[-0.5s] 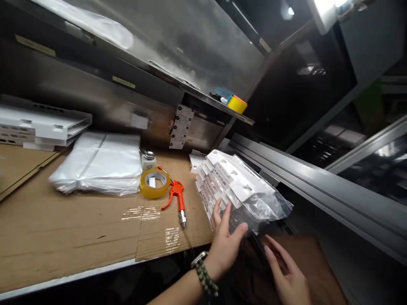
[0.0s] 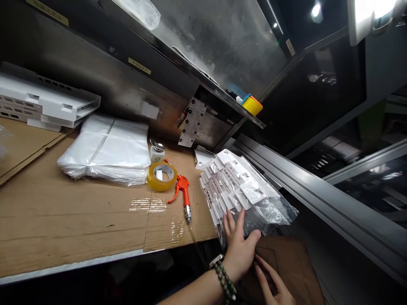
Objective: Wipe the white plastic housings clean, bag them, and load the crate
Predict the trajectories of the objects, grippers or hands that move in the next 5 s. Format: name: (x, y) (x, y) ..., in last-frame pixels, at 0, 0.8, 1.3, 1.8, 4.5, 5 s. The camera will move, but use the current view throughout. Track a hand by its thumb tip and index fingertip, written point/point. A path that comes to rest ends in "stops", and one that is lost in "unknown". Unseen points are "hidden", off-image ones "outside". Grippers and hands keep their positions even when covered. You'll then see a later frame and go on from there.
stack of bagged white housings: (243, 195) (244, 195) (243, 193) (243, 193) outside outside
left hand: (257, 233)/(242, 211) (251, 227)/(242, 212) (258, 226)/(238, 203) (250, 224)/(238, 206) outside unknown
right hand: (257, 269)/(256, 259) (250, 266)/(247, 259) (258, 255)/(254, 249) (252, 263)/(249, 256) unknown

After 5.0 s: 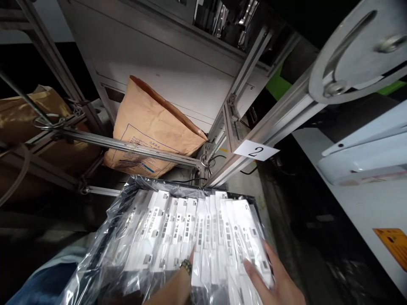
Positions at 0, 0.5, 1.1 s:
right hand: (249, 262)/(260, 242) (252, 262)/(255, 243) (238, 246)/(246, 236)

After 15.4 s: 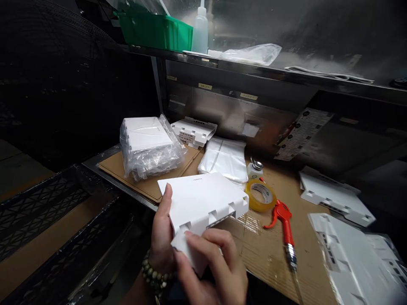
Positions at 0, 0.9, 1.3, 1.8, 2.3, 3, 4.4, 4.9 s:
white plastic Huawei housing: (202, 202) (214, 219) (218, 212) (224, 212) (225, 200) (217, 200) hidden (216, 219)
small white wiping sponge: (185, 245) (285, 221) (307, 231) (287, 230) (263, 232) (198, 244) (282, 202) (252, 195)
left hand: (173, 185)/(194, 182) (173, 205)/(182, 194) (210, 220)/(202, 206) (211, 219)/(218, 219) (198, 187)/(206, 184) (204, 185)/(191, 165) unknown
right hand: (189, 246)/(192, 237) (289, 221)/(273, 213) (309, 231)/(308, 226) (286, 236)/(286, 223) (265, 239)/(263, 227) (205, 250)/(203, 237) (281, 206)/(277, 197) (257, 206)/(259, 194)

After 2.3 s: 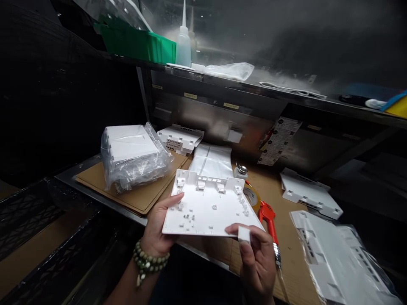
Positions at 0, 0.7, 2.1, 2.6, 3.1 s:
white plastic Huawei housing: (210, 206) (201, 207) hidden (200, 226) (209, 227)
small white wiping sponge: (244, 235) (181, 254) (260, 204) (231, 201) (222, 196)
left hand: (184, 195)/(193, 192) (188, 193)/(176, 173) unknown
right hand: (246, 241)/(244, 230) (188, 260)/(186, 247) (260, 208)/(256, 200) (237, 210)/(237, 200) (235, 207)/(235, 194)

